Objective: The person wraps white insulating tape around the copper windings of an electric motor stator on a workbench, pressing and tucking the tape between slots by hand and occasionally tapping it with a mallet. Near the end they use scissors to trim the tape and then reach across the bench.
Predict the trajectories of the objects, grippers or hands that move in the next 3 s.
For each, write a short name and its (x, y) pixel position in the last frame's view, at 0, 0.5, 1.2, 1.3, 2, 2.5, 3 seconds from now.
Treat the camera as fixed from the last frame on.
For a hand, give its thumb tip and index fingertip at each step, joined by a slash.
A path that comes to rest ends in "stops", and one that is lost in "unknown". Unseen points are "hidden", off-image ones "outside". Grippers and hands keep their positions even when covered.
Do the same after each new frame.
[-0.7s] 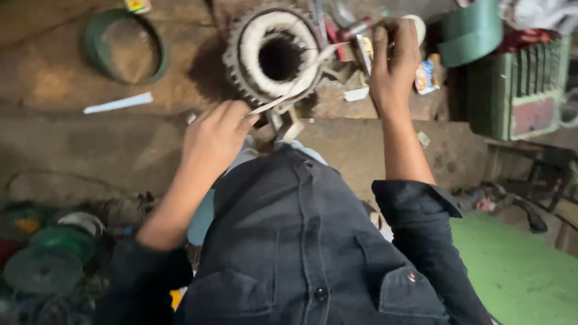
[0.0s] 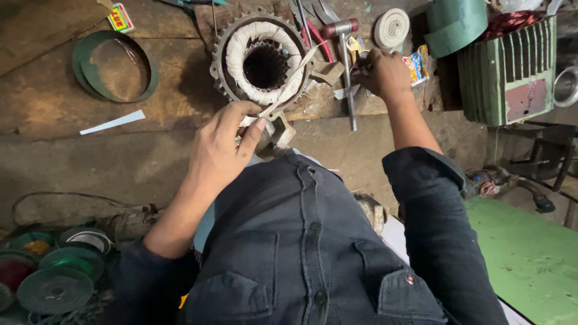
large brass-handled scissors: (358, 54) (396, 71) (303, 112) (323, 113) (309, 109) (397, 80) (378, 67)
strip of white insulating tape: (285, 88) (282, 94) (278, 120) (285, 123) (295, 69) (118, 18) (160, 65)
left hand: (262, 121)/(254, 109) (248, 120)/(242, 115) (279, 138)/(275, 133) (276, 131)/(269, 127) (294, 89)/(286, 86) (136, 21)/(108, 14) (165, 95)/(154, 75)
right hand: (347, 73)/(364, 53) (387, 98)/(409, 96) (309, 142)/(329, 125) (325, 142)/(345, 132) (305, 146)/(334, 121) (378, 100)/(398, 106) (376, 130)/(386, 115)

